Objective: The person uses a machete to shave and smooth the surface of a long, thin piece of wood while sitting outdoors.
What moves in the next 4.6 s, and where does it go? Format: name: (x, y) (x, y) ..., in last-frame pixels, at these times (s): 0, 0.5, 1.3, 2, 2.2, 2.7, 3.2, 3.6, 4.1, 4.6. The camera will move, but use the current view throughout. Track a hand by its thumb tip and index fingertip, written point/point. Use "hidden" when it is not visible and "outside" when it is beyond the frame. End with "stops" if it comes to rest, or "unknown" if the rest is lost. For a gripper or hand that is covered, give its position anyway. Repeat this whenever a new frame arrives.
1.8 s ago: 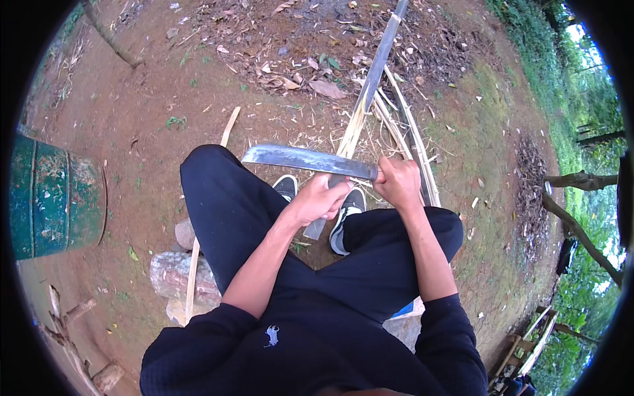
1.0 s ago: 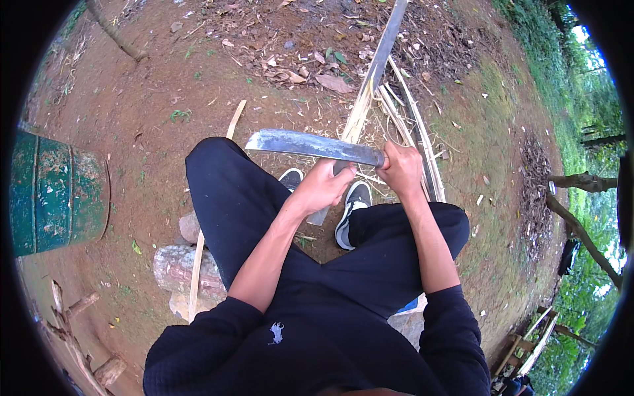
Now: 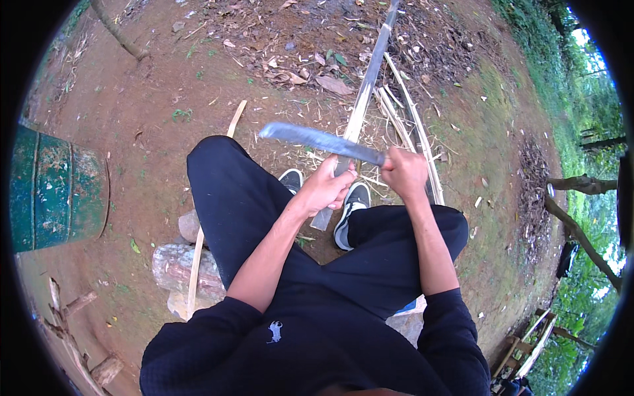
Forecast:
machete with reddish wooden handle: (332, 144) (323, 149) (344, 128) (340, 133) (482, 117) (355, 113) (380, 90) (441, 98) (335, 138) (357, 121)
long flat bamboo strip with dark skin: (365, 94) (374, 98) (377, 91) (380, 95) (391, 100) (378, 93) (382, 93) (403, 98) (379, 90) (383, 90)
left hand: (357, 175)/(353, 172) (348, 170)/(345, 162) (358, 169)/(356, 167) (357, 168)/(355, 162) (358, 177)/(358, 163) (355, 174)/(354, 161) (345, 171)/(340, 160) (360, 182)/(360, 179) (351, 175)/(351, 172) (352, 177)/(353, 170)
right hand: (390, 159)/(392, 159) (379, 154)/(383, 153) (395, 154)/(401, 155) (395, 143)/(397, 146) (464, 136)/(463, 142) (404, 144)/(411, 149) (420, 126)/(423, 131) (430, 134)/(431, 139) (394, 150)/(399, 150) (410, 137)/(413, 139)

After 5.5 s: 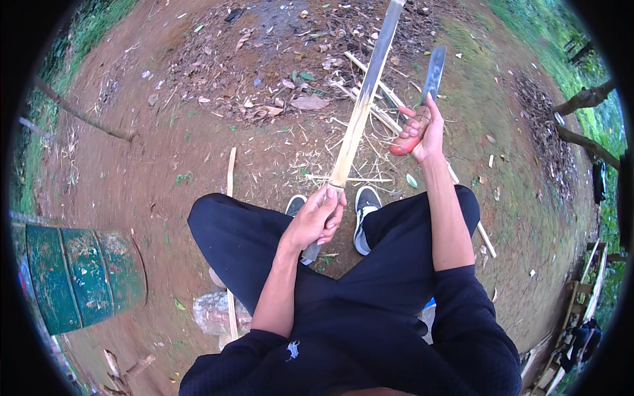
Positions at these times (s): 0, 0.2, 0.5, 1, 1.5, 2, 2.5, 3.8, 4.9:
machete with reddish wooden handle: (430, 91) (433, 73) (442, 73) (430, 57) (346, 79) (393, 84) (413, 78) (307, 139) (376, 72)
long flat bamboo strip with dark skin: (366, 97) (382, 100) (395, 118) (398, 109) (362, 115) (319, 102) (315, 95) (345, 111) (323, 105)
left hand: (337, 191)/(343, 203) (348, 197)/(352, 209) (348, 213)/(353, 203) (374, 158)/(376, 169) (346, 165)/(357, 168) (319, 149)/(331, 143) (323, 152)/(331, 141) (340, 160)/(341, 157) (323, 152)/(329, 159)
right hand: (427, 96)/(403, 108) (414, 93)/(402, 100) (399, 104)/(403, 105) (398, 110)/(404, 126) (367, 142)/(381, 149) (407, 134)/(385, 133) (383, 134)/(386, 134) (366, 152)/(372, 148) (399, 116)/(407, 122)

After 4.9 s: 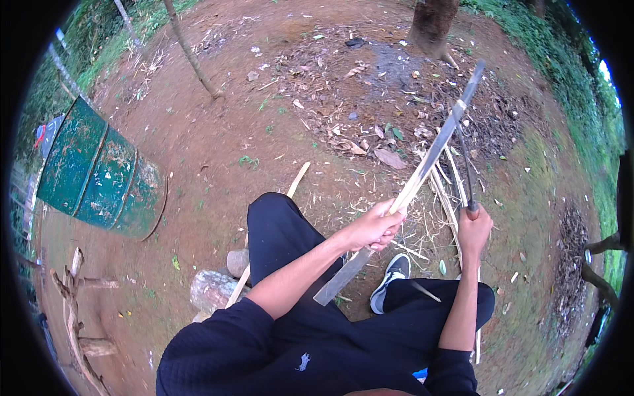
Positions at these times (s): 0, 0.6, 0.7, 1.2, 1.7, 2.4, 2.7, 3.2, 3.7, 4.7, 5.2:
machete with reddish wooden handle: (466, 163) (385, 191) (383, 191) (394, 187) (412, 174) (483, 170) (473, 163) (413, 175) (391, 200) (394, 190) (496, 167)
long flat bamboo strip with dark skin: (421, 173) (417, 163) (428, 172) (432, 177) (434, 173) (434, 168) (429, 156) (425, 151) (439, 169) (437, 182) (439, 180)
left hand: (403, 211)/(404, 219) (399, 210)/(395, 217) (405, 217)/(401, 224) (408, 223)/(405, 227) (405, 226)/(402, 228) (406, 224)/(406, 224) (397, 197)/(405, 216) (396, 201)/(405, 213) (405, 222)/(399, 228) (403, 230)/(399, 227) (405, 232)/(403, 230)
right hand: (466, 208)/(469, 216) (434, 221)/(437, 222) (432, 222)/(435, 221) (438, 215)/(442, 213) (445, 209)/(448, 213) (479, 201)/(476, 207) (458, 209)/(460, 219) (446, 216)/(452, 215) (437, 224)/(442, 217) (438, 218)/(443, 214) (486, 203)/(486, 204)

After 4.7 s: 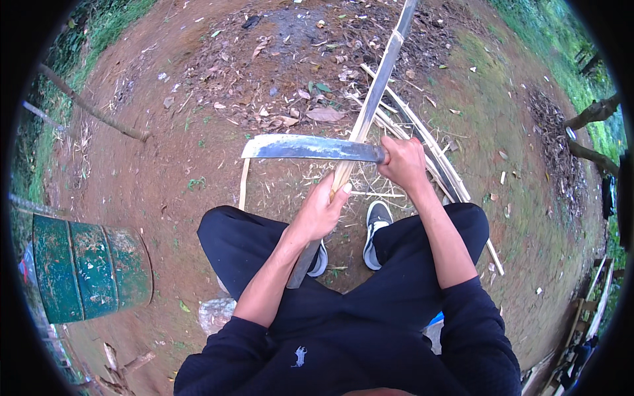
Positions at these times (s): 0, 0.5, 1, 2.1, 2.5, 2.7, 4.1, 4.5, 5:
machete with reddish wooden handle: (325, 148) (429, 77) (396, 85) (438, 97) (391, 88) (368, 98) (372, 102) (376, 103) (337, 141)
long flat bamboo strip with dark skin: (364, 121) (363, 119) (355, 113) (401, 141) (377, 144) (371, 137) (335, 96) (338, 127) (346, 150)
left hand: (348, 187)/(345, 184) (349, 188)/(349, 186) (319, 162)/(354, 180) (371, 207)/(378, 206) (368, 174)/(381, 181) (360, 164)/(376, 167) (343, 81)/(348, 86) (350, 107)/(359, 118) (337, 175)/(350, 180)
right hand: (385, 155)/(388, 150) (435, 118)/(435, 119) (387, 139)/(399, 159) (401, 139)/(408, 142) (381, 148)/(385, 158) (384, 150)/(396, 158) (399, 143)/(415, 155) (403, 144)/(415, 152) (389, 169)/(397, 167)

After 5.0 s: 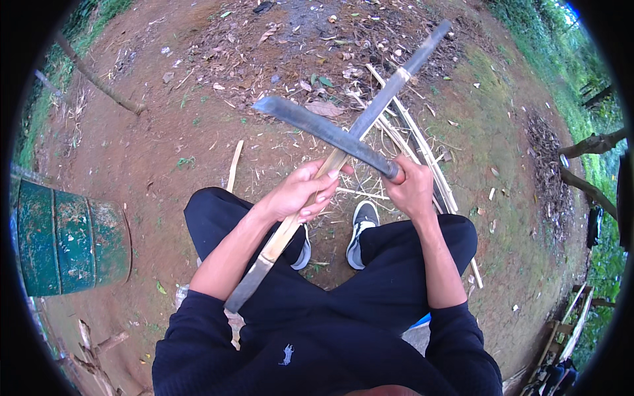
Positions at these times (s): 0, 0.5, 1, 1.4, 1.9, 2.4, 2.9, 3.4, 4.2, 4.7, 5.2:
machete with reddish wooden handle: (337, 136) (315, 170) (429, 94) (316, 153) (391, 101) (326, 145) (314, 165) (311, 160) (327, 133) (318, 156) (304, 165)
long flat bamboo strip with dark skin: (347, 146) (348, 163) (350, 163) (345, 155) (341, 165) (340, 160) (334, 156) (338, 151) (330, 151) (346, 155) (338, 161)
left hand: (334, 170)/(346, 176) (342, 187)/(343, 202) (346, 183)/(354, 189) (344, 182)/(352, 180) (341, 191)/(347, 189) (341, 190)/(344, 182) (338, 188)/(343, 178) (335, 184)/(337, 177) (329, 187)/(329, 178) (336, 197)/(341, 188) (333, 205)/(341, 187)
right hand: (385, 170)/(393, 169) (376, 185)/(380, 181) (432, 140)/(436, 147) (369, 175)/(376, 176) (409, 145)/(414, 150) (372, 177)/(378, 179) (368, 178)/(371, 172) (367, 166)/(372, 165) (375, 162)/(380, 165) (379, 171)/(381, 169) (362, 179)/(367, 175)

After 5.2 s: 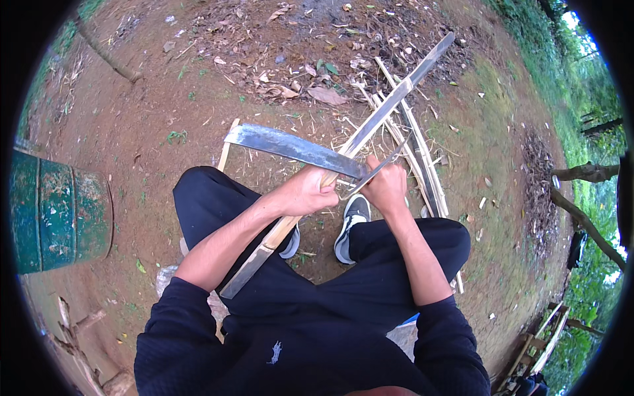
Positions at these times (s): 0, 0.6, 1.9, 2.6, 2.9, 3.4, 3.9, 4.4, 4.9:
machete with reddish wooden handle: (307, 152) (313, 142) (310, 141) (313, 148) (396, 93) (315, 141) (324, 140) (437, 129) (318, 125)
long flat bamboo strip with dark skin: (346, 153) (348, 151) (348, 148) (345, 144) (340, 147) (348, 141) (353, 136) (342, 127) (346, 120)
left hand: (335, 198)/(346, 181) (336, 191)/(347, 170) (344, 170)/(346, 164) (340, 167)/(345, 163) (337, 168)/(337, 164) (341, 171)/(349, 170) (345, 161)/(341, 167) (340, 143)/(345, 149) (335, 159)/(338, 159)
right hand: (365, 174)/(371, 171) (370, 168)/(374, 166) (365, 170)/(370, 165) (368, 168)/(372, 160) (407, 141)/(411, 146) (370, 173)/(375, 166) (372, 159)/(379, 154) (420, 138)/(428, 144) (375, 158)/(382, 159)

